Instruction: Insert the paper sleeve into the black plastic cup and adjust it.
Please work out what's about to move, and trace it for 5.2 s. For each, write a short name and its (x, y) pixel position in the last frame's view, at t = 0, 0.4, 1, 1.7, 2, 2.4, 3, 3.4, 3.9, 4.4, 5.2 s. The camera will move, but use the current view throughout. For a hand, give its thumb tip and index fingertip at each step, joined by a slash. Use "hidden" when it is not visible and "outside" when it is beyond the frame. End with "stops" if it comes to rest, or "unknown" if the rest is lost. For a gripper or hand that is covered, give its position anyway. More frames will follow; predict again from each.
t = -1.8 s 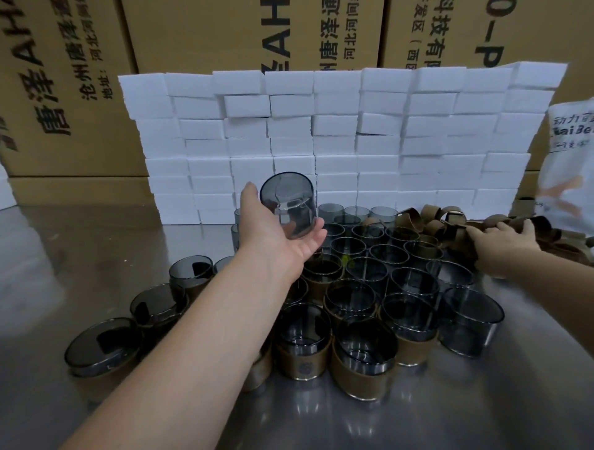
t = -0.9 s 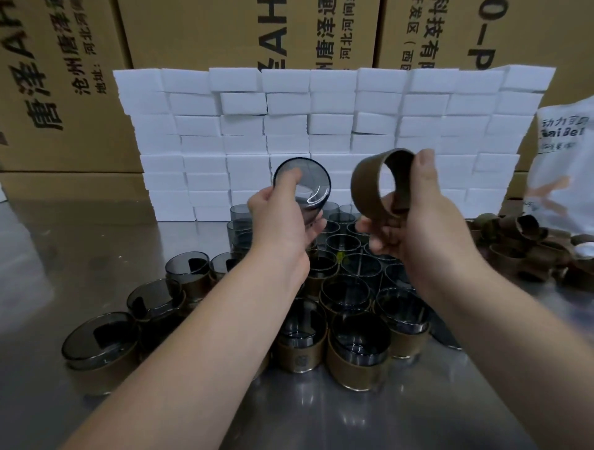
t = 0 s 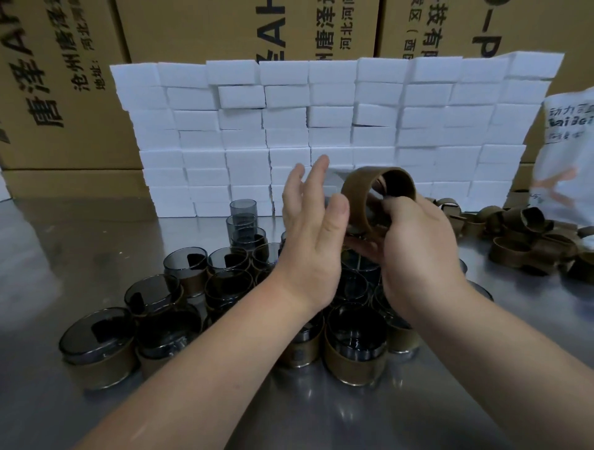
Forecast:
smoky black translucent cup: (340, 193) (355, 193) (356, 194) (356, 190) (357, 188) (349, 185) (347, 182) (349, 183) (340, 192) (365, 212) (368, 245)
brown paper sleeve: (379, 199) (385, 193) (364, 190) (362, 192) (362, 189) (352, 183) (349, 180) (350, 182) (341, 188) (369, 232) (369, 254)
left hand: (354, 193)/(337, 146) (388, 213)/(327, 145) (335, 200)/(327, 157) (352, 186)/(338, 150) (345, 180)/(340, 149) (332, 169)/(331, 159) (326, 160)/(321, 163) (322, 162)/(323, 172) (313, 158)/(349, 163) (344, 215)/(360, 177) (350, 218)/(345, 242)
right hand: (372, 199)/(346, 189) (384, 191)/(353, 195) (359, 212)/(344, 211) (368, 218)/(353, 191) (368, 210)/(364, 192) (352, 195)/(357, 189) (350, 186)/(360, 168) (363, 177)/(355, 168) (345, 216)/(354, 155) (413, 168)/(364, 183) (404, 193)/(374, 243)

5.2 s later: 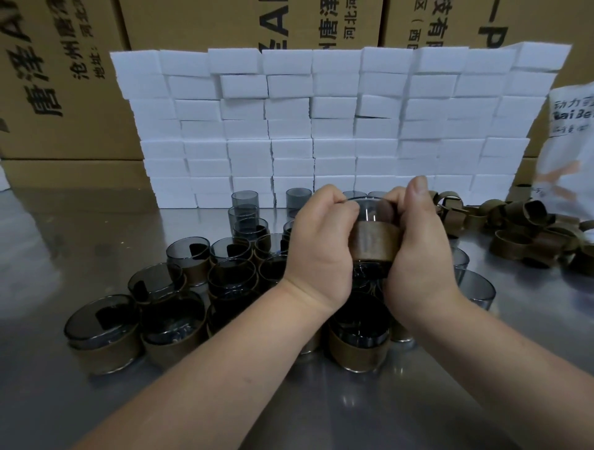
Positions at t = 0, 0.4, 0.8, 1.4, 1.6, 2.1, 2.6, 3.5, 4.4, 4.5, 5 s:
smoky black translucent cup: (373, 232) (381, 244) (386, 250) (396, 257) (396, 257) (381, 237) (383, 222) (286, 197) (284, 220) stops
brown paper sleeve: (374, 241) (377, 245) (381, 246) (389, 240) (391, 240) (373, 233) (383, 226) (287, 205) (287, 228) stops
smoky black translucent cup: (243, 221) (243, 221) (243, 221) (243, 221) (243, 221) (243, 221) hidden hidden (243, 213) (243, 214) (262, 153)
left hand: (355, 206)/(350, 229) (365, 182)/(376, 230) (368, 185)/(368, 230) (378, 178)/(364, 225) (377, 176)/(362, 223) (359, 178)/(359, 214) (384, 221)/(372, 211) (287, 193)/(273, 200) (244, 210)/(236, 216) (246, 214)/(238, 217) (237, 129)/(244, 144)
right hand: (411, 180)/(379, 230) (397, 181)/(385, 225) (401, 181)/(404, 230) (414, 166)/(396, 216) (414, 164)/(386, 219) (408, 176)/(386, 218) (424, 162)/(381, 201) (416, 165)/(387, 178) (452, 194)/(452, 191) (462, 220)/(458, 207) (435, 233)/(419, 203)

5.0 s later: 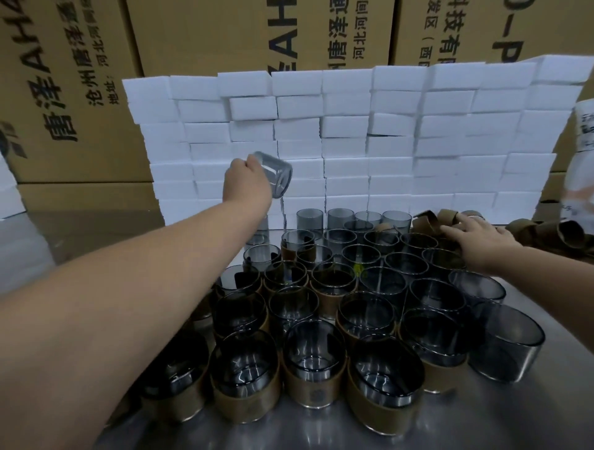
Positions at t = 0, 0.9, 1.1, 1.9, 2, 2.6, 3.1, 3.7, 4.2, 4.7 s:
smoky black translucent cup: (271, 174) (326, 221) (330, 250) (363, 253) (377, 263) (384, 258) (385, 262) (373, 263) (370, 262) (362, 254)
brown paper sleeve: hidden (455, 181) (411, 260) (405, 262) (399, 266) (389, 256) (390, 260) (378, 262) (374, 263) (367, 259)
left hand: (245, 151)/(252, 167) (295, 191)/(305, 218) (289, 221)/(291, 249) (418, 276)/(341, 199) (384, 272)/(343, 195) (351, 254)/(362, 206) (356, 244)/(365, 218) (335, 242)/(350, 223) (331, 244)/(352, 229) (316, 242)/(332, 211)
right hand: (459, 256)/(439, 224) (467, 166)/(447, 172) (398, 253)/(383, 234) (387, 282)/(370, 274) (381, 287)/(362, 275) (386, 293)/(353, 247) (387, 291)/(365, 256) (384, 291)/(361, 237) (363, 289)/(375, 238) (344, 309)/(379, 211)

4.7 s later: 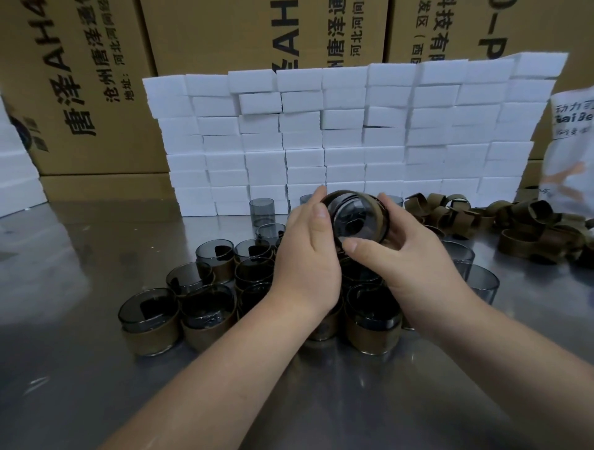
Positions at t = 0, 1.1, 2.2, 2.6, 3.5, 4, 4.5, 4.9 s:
smoky black translucent cup: (355, 220) (348, 226) (363, 224) (360, 230) (357, 236) (378, 272) (381, 288) (382, 291)
brown paper sleeve: (358, 219) (349, 221) (363, 222) (360, 228) (359, 237) (380, 281) (382, 294) (382, 297)
left hand: (320, 204)/(331, 186) (321, 205)/(327, 198) (337, 213)/(356, 218) (335, 226)/(351, 223) (340, 205)/(347, 217) (373, 250)/(381, 249) (375, 249)/(364, 274) (376, 247)/(359, 281)
right hand: (340, 249)/(368, 185) (355, 248)/(351, 203) (384, 214)/(360, 225) (387, 218)/(354, 217) (359, 226)/(346, 205) (393, 211)/(386, 258) (398, 216)/(398, 273) (400, 218)/(399, 276)

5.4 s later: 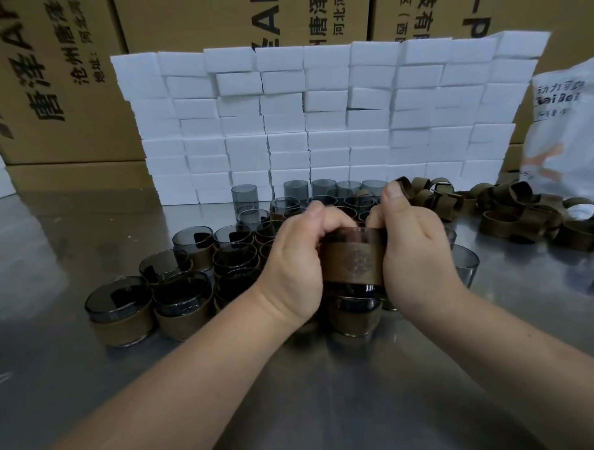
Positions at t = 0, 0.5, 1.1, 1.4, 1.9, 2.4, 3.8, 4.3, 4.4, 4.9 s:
smoky black translucent cup: (353, 262) (355, 259) (349, 254) (350, 250) (366, 231) (361, 237) (372, 229) (273, 169) (260, 169) (242, 172)
brown paper sleeve: (353, 264) (355, 261) (349, 253) (349, 249) (364, 217) (361, 221) (372, 230) (273, 167) (263, 167) (248, 172)
left hand: (328, 202)/(373, 239) (336, 202)/(345, 252) (330, 200)/(320, 246) (327, 196)/(333, 239) (339, 211)/(349, 164) (380, 248)/(341, 182) (389, 232)/(382, 212) (282, 149)/(278, 166) (263, 146)/(259, 166) (250, 162)/(232, 165)
right hand: (384, 182)/(374, 248) (371, 179)/(353, 245) (362, 172)/(350, 237) (356, 165)/(351, 233) (373, 163)/(367, 199) (372, 168)/(363, 210) (379, 163)/(385, 215) (426, 139)/(410, 143) (427, 143)/(413, 152) (456, 172)/(441, 180)

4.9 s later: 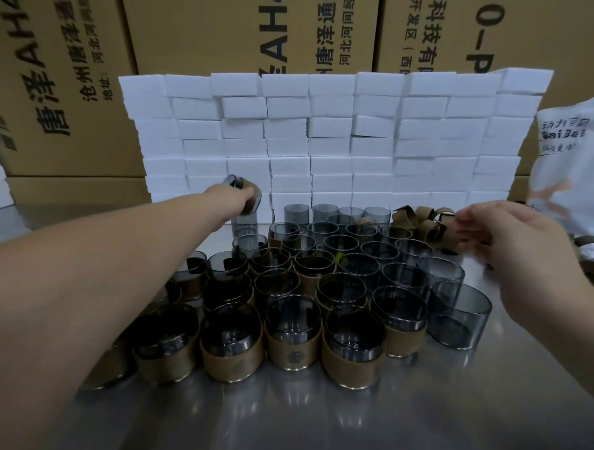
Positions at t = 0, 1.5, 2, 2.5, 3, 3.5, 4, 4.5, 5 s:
smoky black translucent cup: (242, 195) (256, 235) (256, 235) (256, 235) hidden hidden hidden hidden hidden
brown paper sleeve: (247, 196) (256, 242) (256, 242) (256, 242) hidden hidden hidden hidden hidden
smoky black translucent cup: (244, 223) (252, 217) (243, 210) (238, 146) (251, 173) (289, 195) (315, 211) (309, 212) (310, 214)
brown paper sleeve: hidden hidden hidden hidden (474, 210) (384, 206) (361, 218) (380, 205) (380, 211)
left hand: (250, 186)/(232, 188) (245, 226)/(237, 223) (238, 199)/(232, 201) (218, 141)/(225, 145) (251, 184)/(266, 189) (277, 187)/(290, 197) (287, 186)/(307, 196) (281, 181)/(301, 193) (281, 184)/(295, 198)
right hand: (465, 210)/(450, 218) (444, 256)/(456, 220) (453, 250)/(452, 227) (468, 241)/(468, 234) (493, 190)/(489, 187) (380, 189)/(376, 189) (358, 185)/(355, 189) (357, 202)/(363, 176) (360, 216)/(352, 214)

